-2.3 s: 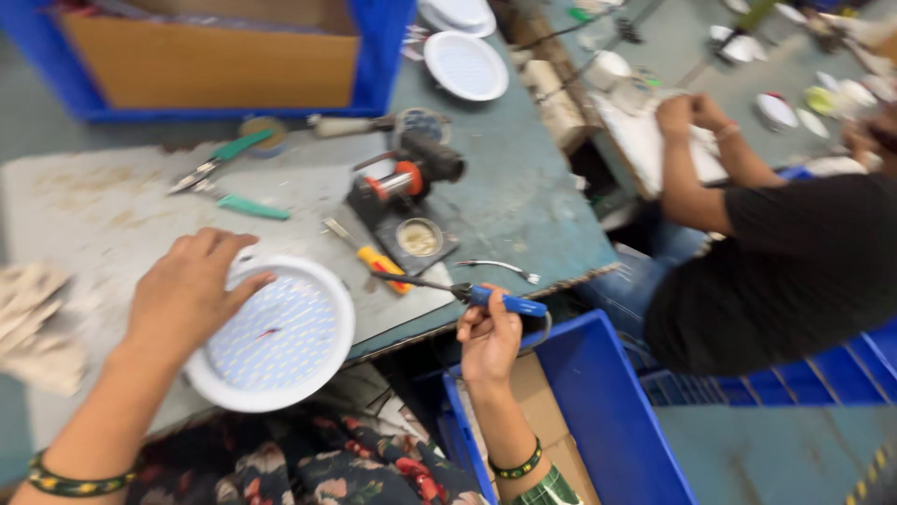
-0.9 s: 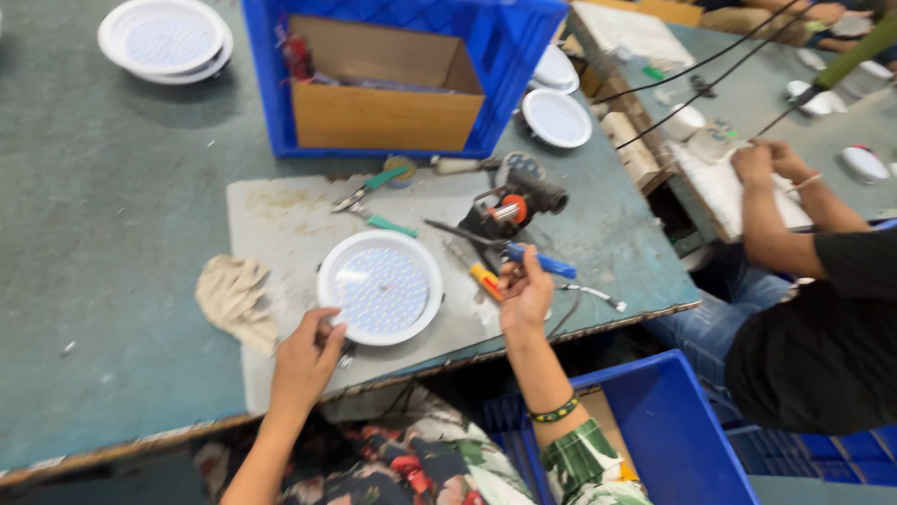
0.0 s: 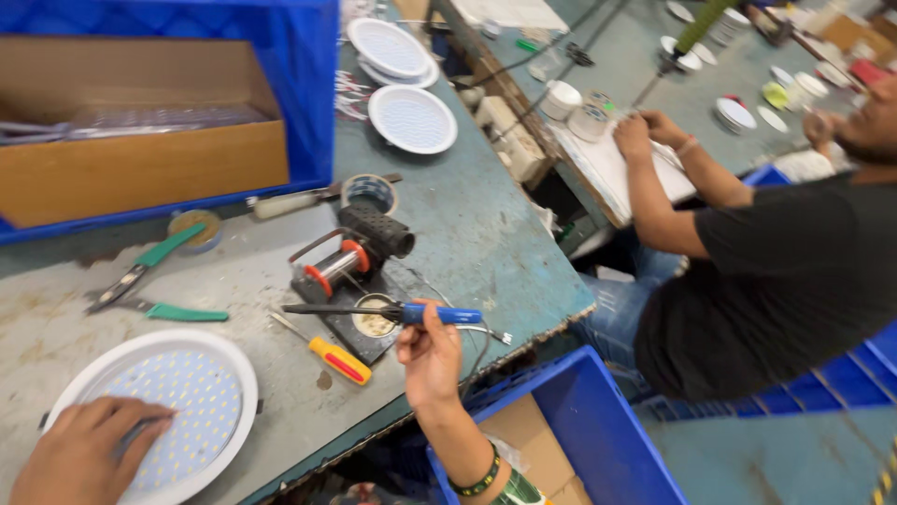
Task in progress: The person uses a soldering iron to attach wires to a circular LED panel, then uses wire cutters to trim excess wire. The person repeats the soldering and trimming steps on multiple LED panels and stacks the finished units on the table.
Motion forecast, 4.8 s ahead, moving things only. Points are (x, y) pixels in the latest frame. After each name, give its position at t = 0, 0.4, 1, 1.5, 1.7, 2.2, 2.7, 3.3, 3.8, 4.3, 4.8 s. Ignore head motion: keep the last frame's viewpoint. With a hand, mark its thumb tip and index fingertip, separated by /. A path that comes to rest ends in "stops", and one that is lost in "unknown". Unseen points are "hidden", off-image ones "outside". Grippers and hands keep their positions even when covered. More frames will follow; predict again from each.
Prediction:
blue soldering iron: (395, 311) (414, 328) (421, 323) (396, 324) (376, 314) (384, 308) (357, 323) (390, 328) (391, 327) (405, 326) (392, 324)
left hand: (168, 429)/(164, 413) (144, 433)/(133, 430) (125, 437)/(127, 431) (151, 466)/(132, 462) (162, 459)/(147, 459) (168, 450)/(161, 444) (177, 454)/(167, 443) (172, 460)/(168, 449) (139, 473)/(132, 456) (175, 450)/(158, 458) outside
right hand: (437, 310)/(419, 307) (441, 325)/(424, 320) (454, 319)/(431, 326) (424, 317)/(404, 318) (405, 311)/(387, 308) (412, 307)/(396, 302) (393, 318)/(377, 314) (411, 328)/(401, 321) (418, 323)/(401, 320) (431, 320)/(414, 316) (423, 319)/(405, 313)

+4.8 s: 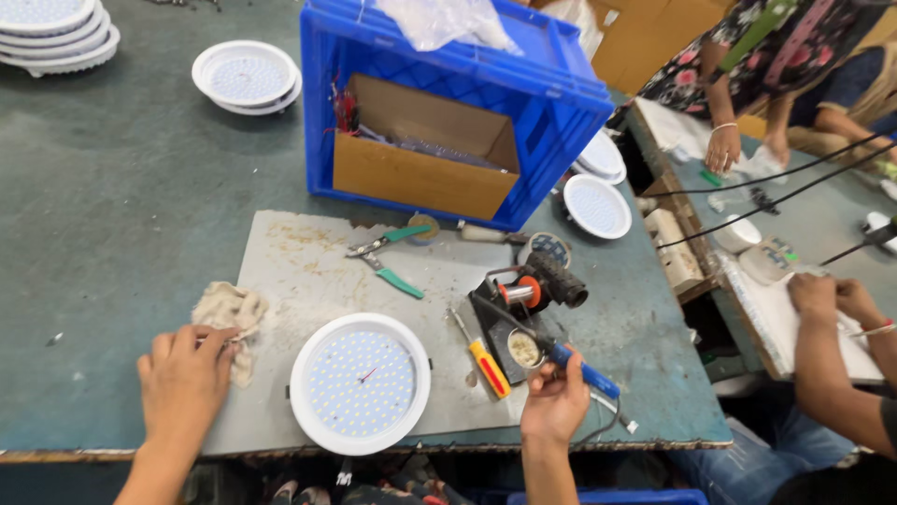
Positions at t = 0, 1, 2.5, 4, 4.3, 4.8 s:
blue soldering iron: (555, 352) (544, 363) (531, 336) (522, 358) stops
beige cloth rag: (230, 320) (359, 385) hidden (229, 345) stops
left hand: (234, 351)/(233, 330) (360, 385)/(356, 369) (280, 341)/(270, 333) (349, 393)/(347, 388) (355, 393)/(351, 384) (360, 394)/(360, 384)
right hand: (585, 359)/(570, 348) (571, 368)/(547, 359) (565, 344)/(549, 337) (550, 362)/(534, 353) stops

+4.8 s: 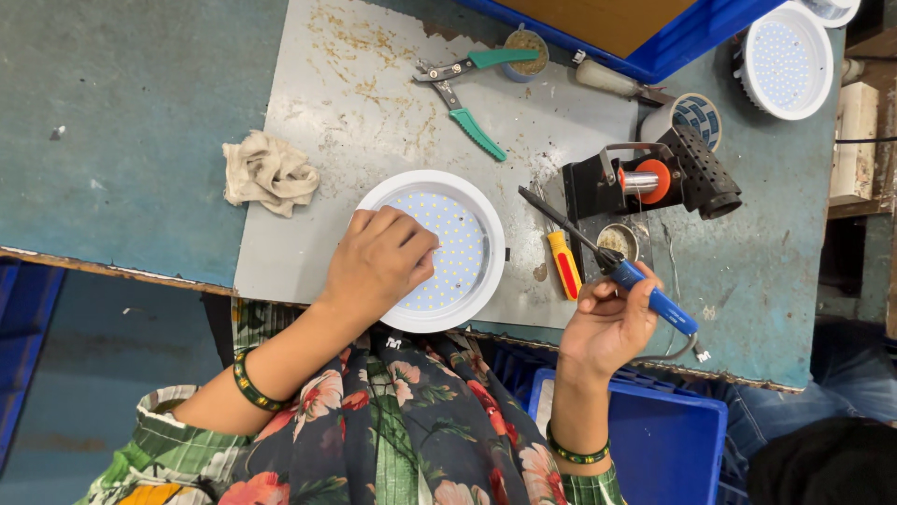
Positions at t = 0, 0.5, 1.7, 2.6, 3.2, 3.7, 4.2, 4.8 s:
blue soldering iron: (621, 271) (591, 284) (547, 289) (532, 289) (528, 290) (527, 292) (523, 295) (519, 300)
right hand: (658, 287)/(640, 269) (623, 302)/(617, 283) (571, 307)/(579, 290) (551, 307)/(563, 288) (545, 306)/(559, 289) (542, 309)/(556, 291) (536, 315)/(551, 296) (528, 322)/(544, 302)

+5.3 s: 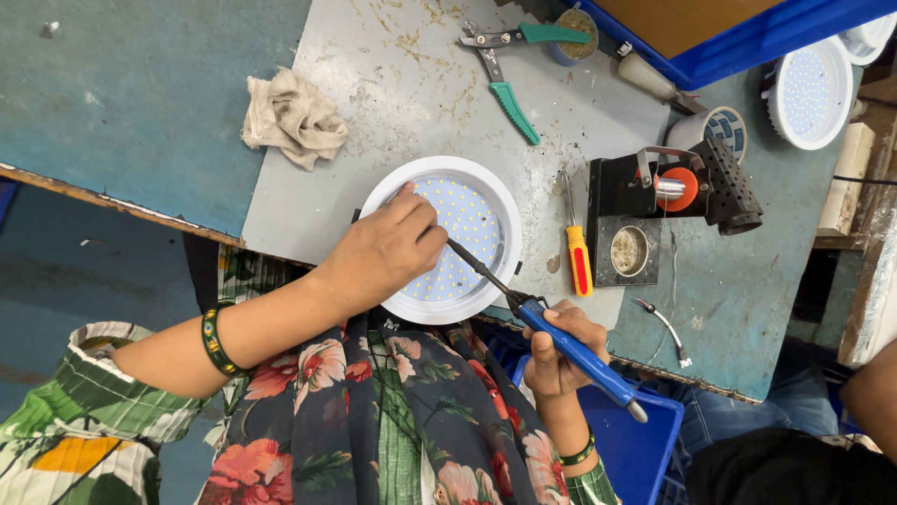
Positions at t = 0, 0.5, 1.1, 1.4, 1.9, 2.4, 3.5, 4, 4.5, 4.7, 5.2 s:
blue soldering iron: (530, 311) (538, 315) (540, 316) (547, 317) (570, 319) (557, 316) (715, 325) (878, 348) (784, 299) (831, 316) (831, 316)
round white LED panel: (439, 240) (439, 240) (439, 240) (439, 240) (439, 240) (439, 240) (439, 240) (439, 240) (439, 240) (473, 255) (481, 112)
left hand: (434, 249)/(429, 241) (428, 245)/(427, 242) (429, 247)/(429, 243) (435, 248)/(432, 243) (431, 249)/(436, 242) (435, 250)/(435, 241) (434, 250)/(432, 242) (440, 236)/(446, 227) (455, 288)/(459, 256) (427, 330)/(457, 304) (404, 194)/(409, 170)
right hand: (538, 337)/(556, 318) (540, 339)/(558, 318) (534, 339)/(552, 319) (527, 338)/(548, 320) (546, 341)/(564, 321) (540, 337)/(556, 319) (687, 341)/(680, 319) (798, 342)/(793, 331) (731, 274)/(741, 277) (706, 287)/(724, 280) (668, 282)/(701, 270)

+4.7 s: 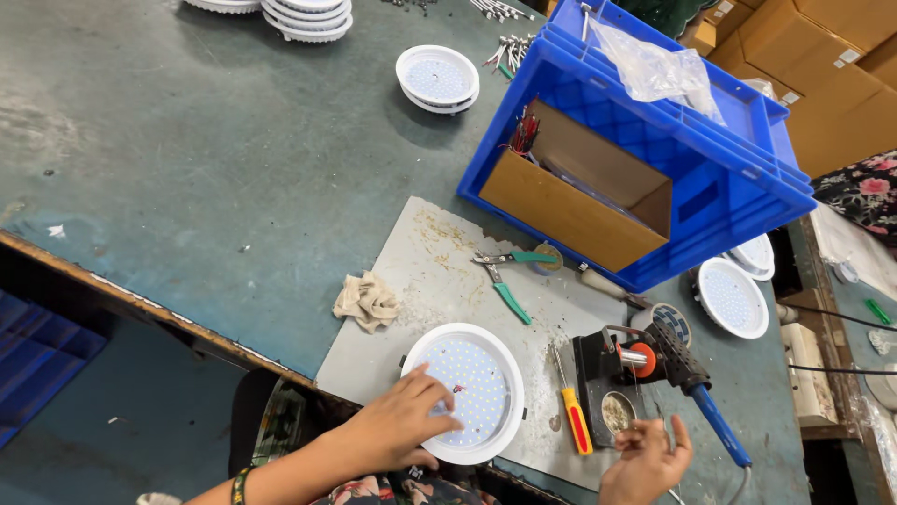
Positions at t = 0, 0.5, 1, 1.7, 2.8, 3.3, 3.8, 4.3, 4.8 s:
round white LED panel: (462, 393) (456, 290) (315, 197) (156, 49) stops
beige cloth rag: (367, 302) (367, 302) (367, 302) (367, 302) (367, 302) (367, 302) (367, 302) (349, 276) (352, 269)
round white LED panel: (436, 74) (436, 74) (436, 74) (436, 74) (394, 123) (410, 217) (421, 243) stops
round white LED panel: (439, 105) (439, 105) (439, 105) (439, 105) (400, 162) (419, 271) (459, 261) stops
left hand: (431, 456)/(452, 427) (414, 332)/(417, 319) (327, 243)/(330, 232) (403, 164)/(400, 132) (361, 128)/(361, 134) (364, 222)/(362, 235) (368, 228)/(364, 221) (347, 282)/(337, 258) (391, 235)/(363, 213)
right hand: (659, 422)/(675, 418) (611, 405)/(634, 395) (499, 425)/(513, 410) (494, 422)/(507, 414) unknown

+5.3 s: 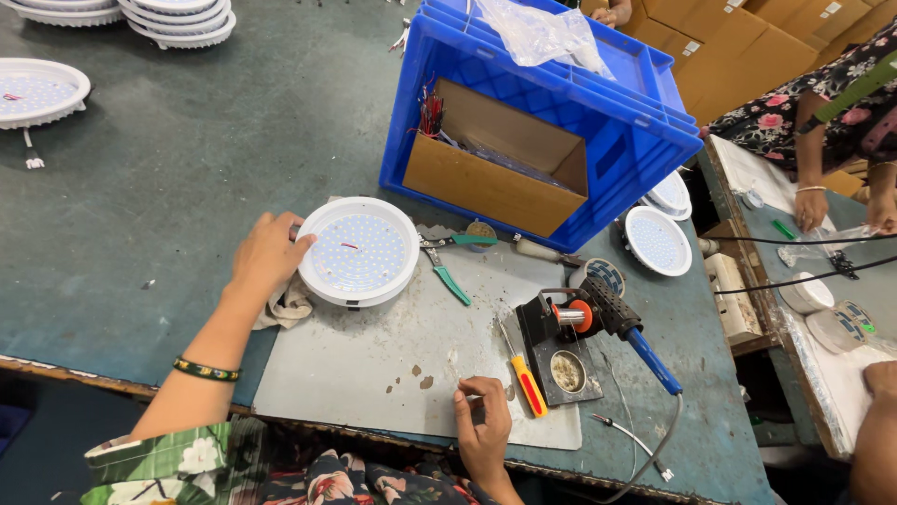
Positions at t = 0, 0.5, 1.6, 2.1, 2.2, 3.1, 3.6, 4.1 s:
beige cloth rag: (286, 306) (286, 306) (286, 306) (286, 306) (286, 306) (286, 306) (286, 306) (278, 264)
round white LED panel: (357, 247) (358, 244) (426, 379) stops
left hand: (314, 238)/(298, 220) (308, 228)/(299, 216) (65, 88)/(124, 60) (11, 26)/(107, 29) (16, 29)/(112, 32) (129, 69)/(160, 85) (351, 306)/(358, 285) (288, 287)/(290, 268)
right hand: (459, 393)/(462, 386) (460, 394)/(463, 387) (472, 392)/(482, 378) stops

